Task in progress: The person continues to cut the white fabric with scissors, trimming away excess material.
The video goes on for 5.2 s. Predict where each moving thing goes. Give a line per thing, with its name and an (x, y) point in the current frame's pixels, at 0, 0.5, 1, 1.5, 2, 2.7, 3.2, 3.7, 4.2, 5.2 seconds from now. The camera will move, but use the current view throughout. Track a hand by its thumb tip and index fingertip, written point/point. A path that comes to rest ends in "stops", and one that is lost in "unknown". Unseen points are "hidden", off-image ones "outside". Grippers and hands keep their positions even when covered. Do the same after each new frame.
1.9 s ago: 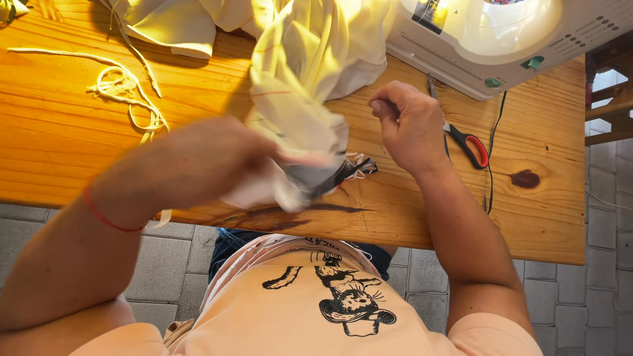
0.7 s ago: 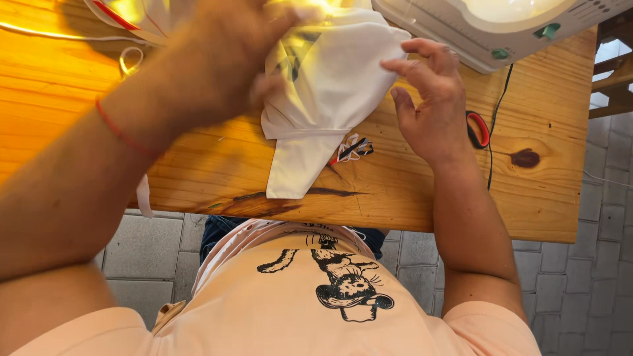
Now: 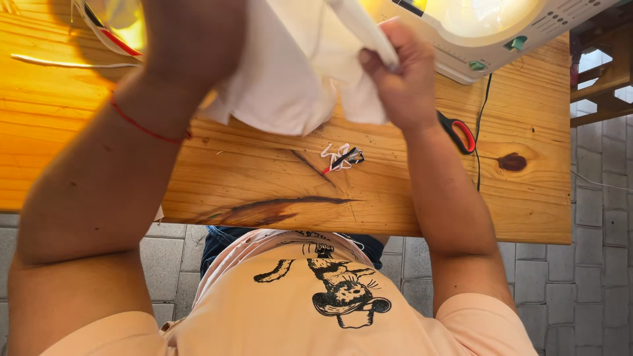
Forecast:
white fabric garment: (287, 59) (224, 57) (267, 81) (207, 93) (220, 92) (219, 93) (225, 92) (228, 86) (226, 92) (237, 93)
black and red scissors: (443, 121) (443, 121) (443, 121) (443, 121) (443, 121) (443, 121) (443, 121) (433, 134) (437, 152) (442, 155)
left hand: (280, 23)/(289, 28) (348, 107)/(360, 88) (302, 64)/(281, 65) (315, 123)/(318, 91) (336, 139)/(323, 136) (323, 118)/(328, 122) (333, 118)/(337, 112) (348, 124)/(349, 113) (349, 143)/(349, 150) (359, 155)/(366, 154)
right hand: (361, 53)/(368, 54) (356, 83)/(376, 61) (359, 87)/(366, 76) (346, 95)/(350, 86) (330, 106)/(331, 94) (434, 128)/(440, 119) (441, 154)/(454, 142) (443, 169)/(453, 140) (454, 181)/(460, 166) (401, 203)/(420, 177)

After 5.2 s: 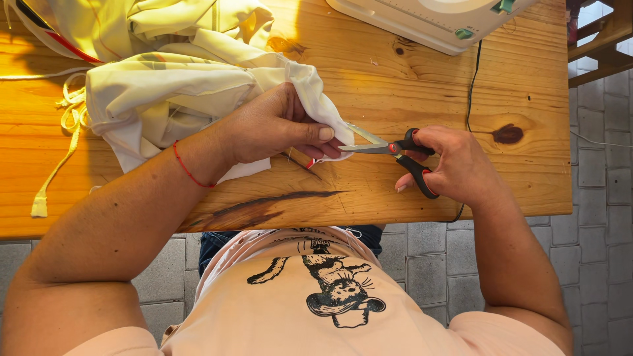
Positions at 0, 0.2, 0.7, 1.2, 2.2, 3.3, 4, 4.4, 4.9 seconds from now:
black and red scissors: (394, 148) (392, 145) (384, 144) (389, 147) (407, 146) (404, 140) (410, 145) stops
left hand: (335, 142)/(344, 140) (331, 144)/(340, 141) (334, 142)/(343, 138) (341, 144)/(350, 137) (343, 137)/(350, 137) (349, 136)/(358, 132) (346, 135)/(353, 132) (351, 136)/(357, 134) (351, 125)/(349, 134)
right hand: (388, 188)/(407, 158) (389, 185)/(408, 157) (385, 183)/(406, 157) (392, 180)/(415, 169) (396, 176)/(421, 165) (395, 171)/(420, 161) (402, 168)/(426, 165) (397, 170)/(422, 163) (403, 168)/(428, 166)

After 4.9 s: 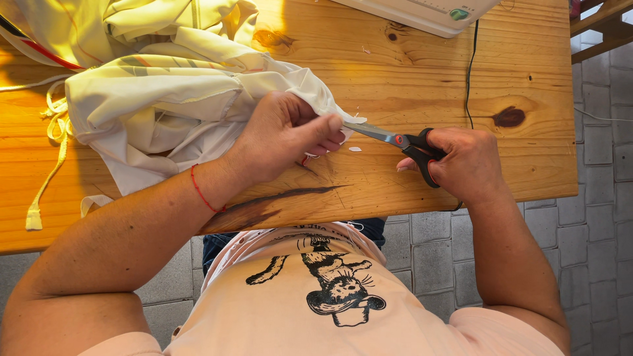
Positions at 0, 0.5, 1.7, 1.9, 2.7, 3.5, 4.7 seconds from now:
black and red scissors: (401, 141) (403, 140) (390, 133) (390, 132) (391, 132) (414, 113) (400, 76)
left hand: (343, 119)/(342, 128) (340, 120)/(341, 122) (342, 133)/(345, 125) (341, 133)/(346, 125) (341, 133)/(346, 126) (343, 128)/(346, 125) (268, 104)/(267, 106)
right hand: (400, 160)/(426, 156) (401, 159)/(425, 154) (390, 151)/(417, 144) (389, 150)/(414, 141) (390, 152)/(417, 144) (379, 149)/(398, 128) (354, 120)/(368, 117)

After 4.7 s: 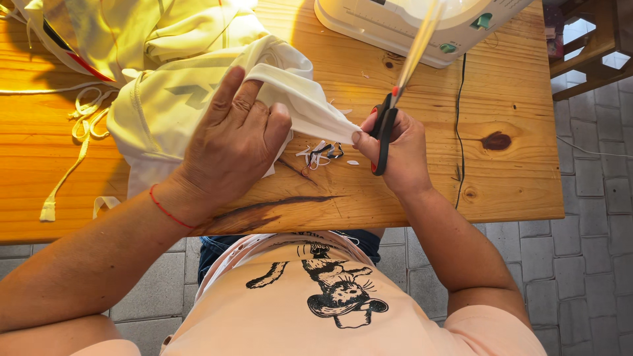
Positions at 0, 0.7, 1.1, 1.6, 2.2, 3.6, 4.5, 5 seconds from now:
white fabric garment: (198, 89) (206, 107) (204, 115) (206, 112) (207, 110) (203, 113) stops
black and red scissors: (394, 97) (384, 108) (341, 124) (352, 133) (388, 150) (367, 148) (375, 151) (366, 149)
left hand: (277, 112)/(275, 115) (257, 168)/(259, 148) (293, 174)/(300, 153) (314, 129)/(324, 138) (323, 144)/(324, 141) (320, 158)/(326, 149) (310, 155)/(316, 148) (318, 158)/(323, 148)
right hand: (352, 134)/(365, 132) (341, 146)/(362, 130) (321, 157)/(342, 134) (331, 167)/(339, 151) (388, 174)/(411, 158) (373, 168)/(394, 151) (378, 168)/(400, 159) (370, 168)/(394, 155)

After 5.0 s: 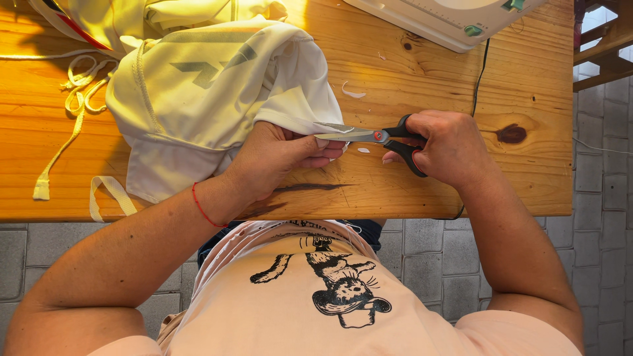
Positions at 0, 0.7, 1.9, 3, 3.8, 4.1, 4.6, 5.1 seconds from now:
black and red scissors: (380, 135) (379, 136) (388, 138) (396, 139) (396, 138) (393, 136) (419, 128) (432, 96)
left hand: (331, 143)/(337, 132) (344, 146)/(349, 133) (338, 140)/(344, 136) (333, 131)/(331, 117) (334, 131)/(332, 114) (340, 130)/(338, 112) (339, 129)/(335, 111) (325, 128)/(338, 120)
right hand: (383, 155)/(409, 143) (381, 156)/(407, 144) (391, 155)/(415, 149) (396, 156)/(422, 148) (397, 153)/(423, 148) (393, 150)/(420, 143) (403, 148)/(426, 148) (419, 137)/(449, 147)

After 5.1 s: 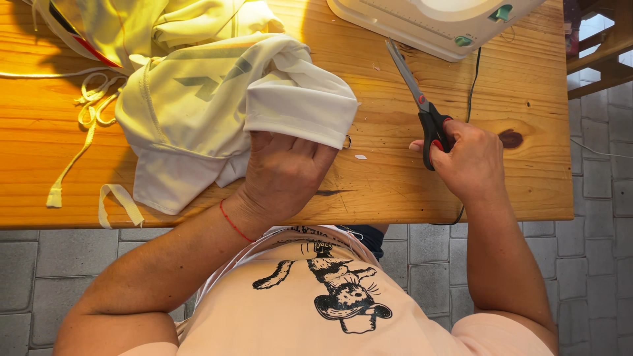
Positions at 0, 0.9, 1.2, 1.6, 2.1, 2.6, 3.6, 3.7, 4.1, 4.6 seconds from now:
black and red scissors: (424, 104) (404, 128) (399, 147) (400, 156) (393, 155) stops
left hand: (320, 136)/(332, 127) (317, 127)/(321, 121) (331, 143)/(329, 128) (336, 145)/(339, 134) (334, 146)/(342, 138) (339, 146)/(344, 141) (339, 147)/(343, 137) (339, 148)/(343, 137) (341, 149)/(345, 138) (335, 145)/(342, 141)
right hand: (413, 143)/(443, 152) (395, 158)/(415, 153) (403, 169)/(423, 159) (405, 175)/(428, 162) (397, 172)/(421, 161) (394, 172)/(421, 168) (392, 169)/(418, 158) (393, 169)/(419, 158) (396, 169)/(424, 162) (391, 173)/(417, 162)

